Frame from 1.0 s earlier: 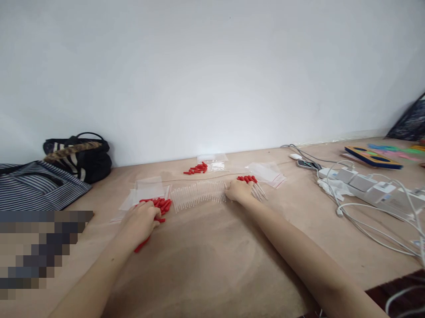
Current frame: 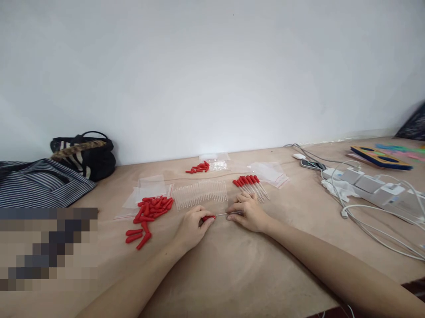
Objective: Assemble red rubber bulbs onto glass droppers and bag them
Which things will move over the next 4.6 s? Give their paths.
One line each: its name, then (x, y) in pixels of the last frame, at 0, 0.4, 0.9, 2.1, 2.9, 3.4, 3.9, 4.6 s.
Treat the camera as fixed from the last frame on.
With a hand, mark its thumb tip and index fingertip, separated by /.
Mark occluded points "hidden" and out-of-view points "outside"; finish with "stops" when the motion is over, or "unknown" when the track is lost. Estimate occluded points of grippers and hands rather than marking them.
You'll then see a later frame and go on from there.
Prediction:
red rubber bulb: (207, 217) (206, 214) (206, 214) (206, 220) (207, 220) (231, 185) (234, 183) hidden
clear glass dropper tube: (224, 214) (222, 210) (219, 214) (219, 219) (220, 218) (238, 191) hidden hidden
left hand: (212, 218)/(216, 219) (210, 215)/(211, 216) (210, 215)/(211, 216) (214, 221)/(215, 215) (213, 221)/(216, 221) (182, 211)/(180, 206) (168, 214)/(163, 213) (163, 209)/(164, 211)
right hand: (228, 218)/(228, 214) (229, 211)/(229, 212) (226, 217)/(220, 218) (225, 218)/(219, 218) (223, 217)/(220, 219) (241, 192)/(240, 197) (239, 187)/(238, 189) (226, 186)/(229, 190)

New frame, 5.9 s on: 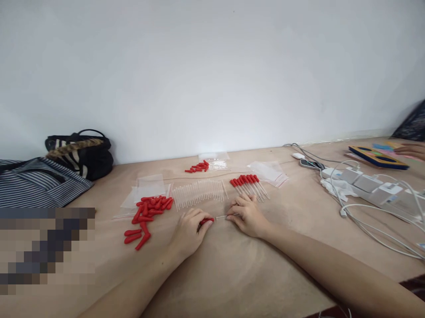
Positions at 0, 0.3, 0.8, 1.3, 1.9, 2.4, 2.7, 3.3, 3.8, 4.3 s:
red rubber bulb: (207, 220) (207, 217) (207, 218) (207, 223) (206, 224) (207, 220) (207, 223) (206, 221) (228, 184) (229, 181)
clear glass dropper tube: (223, 216) (221, 216) (219, 217) (220, 220) (220, 222) (219, 218) (219, 221) (218, 219) (235, 192) (234, 188)
left hand: (210, 221)/(213, 222) (210, 219)/(211, 221) (209, 218)/(210, 220) (211, 222)/(214, 224) (213, 224)/(215, 225) (213, 222)/(213, 221) (212, 224)/(214, 224) (211, 222)/(211, 221) (189, 212)/(189, 208) (159, 220)/(160, 219)
right hand: (227, 216)/(229, 218) (227, 215)/(227, 218) (226, 220)/(220, 221) (229, 219)/(221, 222) (226, 222)/(220, 225) (223, 217)/(220, 219) (224, 220)/(218, 221) (221, 219)/(220, 216) (240, 195)/(241, 203) (236, 189)/(236, 190)

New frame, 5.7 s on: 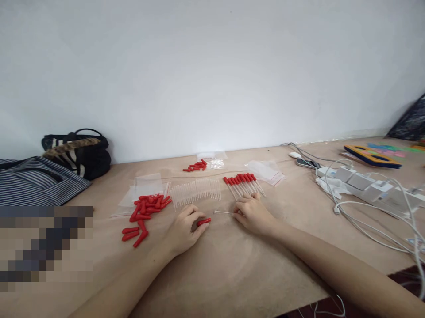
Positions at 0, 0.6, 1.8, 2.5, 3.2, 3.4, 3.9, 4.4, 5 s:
red rubber bulb: (204, 222) (204, 217) (205, 220) (206, 222) (205, 219) (204, 220) (203, 218) (222, 186) (223, 180)
clear glass dropper tube: (224, 212) (220, 213) (217, 220) (217, 221) (217, 218) (216, 218) (215, 217) (230, 193) hidden
left hand: (205, 222)/(207, 220) (207, 219)/(209, 220) (209, 220)/(211, 221) (212, 221)/(211, 223) (211, 221)/(211, 220) (211, 221)/(211, 221) (210, 220)/(210, 219) (177, 214)/(172, 211) (158, 224)/(154, 226)
right hand: (236, 214)/(238, 217) (226, 212)/(227, 213) (223, 219)/(218, 221) (222, 220)/(219, 223) (224, 218)/(223, 220) (223, 218)/(222, 221) (220, 216)/(219, 219) (233, 194)/(233, 201) (224, 181)/(228, 187)

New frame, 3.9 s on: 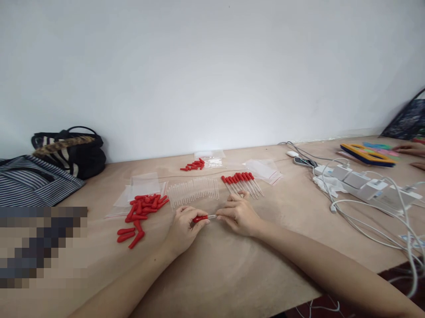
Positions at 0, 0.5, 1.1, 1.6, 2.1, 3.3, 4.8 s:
red rubber bulb: (201, 218) (220, 186) (221, 180) stops
clear glass dropper tube: (212, 216) (228, 192) hidden hidden hidden (227, 190) (227, 190)
red rubber bulb: hidden hidden hidden hidden (160, 201) (201, 215) (204, 222)
clear glass dropper tube: hidden hidden hidden hidden (217, 188) (214, 213) (217, 218)
left hand: (208, 220)/(207, 219) (174, 214)/(169, 211) (155, 225)/(150, 226) (163, 207)/(159, 207) (165, 200)/(162, 202) (204, 216)/(207, 216) (210, 223)/(210, 223)
right hand: (218, 216)/(217, 218) (231, 193)/(231, 200) (222, 181)/(226, 186) (218, 186)/(221, 185) (219, 182)/(222, 186) (226, 217)/(215, 215) (222, 218)/(221, 219)

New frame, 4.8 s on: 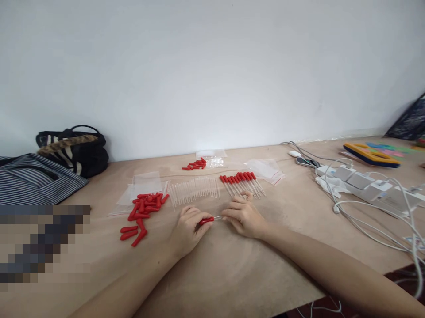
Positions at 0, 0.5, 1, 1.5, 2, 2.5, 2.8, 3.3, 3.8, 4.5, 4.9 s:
red rubber bulb: (206, 221) (204, 223) (204, 224) (212, 200) (240, 178) hidden hidden hidden hidden hidden hidden
clear glass dropper tube: (218, 217) (217, 220) (215, 220) (224, 202) (244, 184) hidden hidden hidden hidden hidden hidden
red rubber bulb: hidden hidden hidden hidden hidden hidden (160, 202) (177, 202) (203, 220) (204, 215) (204, 216)
clear glass dropper tube: hidden hidden hidden hidden hidden hidden (216, 187) (221, 191) (222, 214) (219, 212) (216, 216)
left hand: (211, 222)/(212, 222) (210, 222)/(211, 225) (211, 222)/(211, 225) (204, 219)/(204, 202) (164, 214)/(155, 218) (164, 206)/(158, 206) (164, 203)/(160, 198) (175, 206)/(176, 198) (205, 222)/(211, 219) (206, 217)/(208, 217) (208, 217)/(208, 218)
right hand: (224, 217)/(222, 218) (223, 218)/(221, 223) (220, 221)/(218, 221) (229, 203)/(228, 205) (243, 183)/(243, 186) (219, 186)/(222, 187) (217, 187)/(220, 187) (225, 195)/(228, 198) (229, 216)/(229, 216) (226, 213)/(224, 215) (224, 218)/(218, 218)

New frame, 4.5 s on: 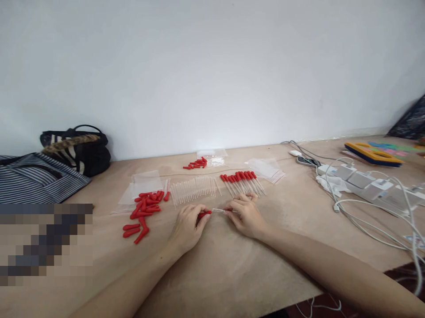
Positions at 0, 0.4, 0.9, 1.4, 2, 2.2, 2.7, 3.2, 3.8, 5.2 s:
red rubber bulb: (205, 213) (205, 214) (206, 219) (203, 217) (204, 222) (204, 222) (209, 219) (208, 222) (208, 220) (231, 179)
clear glass dropper tube: (220, 210) (217, 214) (217, 219) (216, 217) (216, 220) (216, 219) (220, 217) (219, 219) (219, 219) (236, 186)
left hand: (207, 215)/(209, 215) (209, 216)/(209, 216) (212, 219)/(212, 220) (211, 217)/(211, 210) (214, 224)/(214, 218) (214, 222)/(214, 218) (211, 218)/(213, 220) (213, 220)/(213, 224) (213, 221)/(213, 222) (177, 199)/(176, 200)
right hand: (226, 211)/(225, 214) (225, 216)/(219, 216) (224, 219)/(220, 221) (224, 218)/(219, 219) (226, 220)/(219, 222) (225, 219)/(219, 222) (226, 215)/(222, 217) (227, 218)/(224, 222) (224, 217)/(219, 219) (233, 183)/(234, 187)

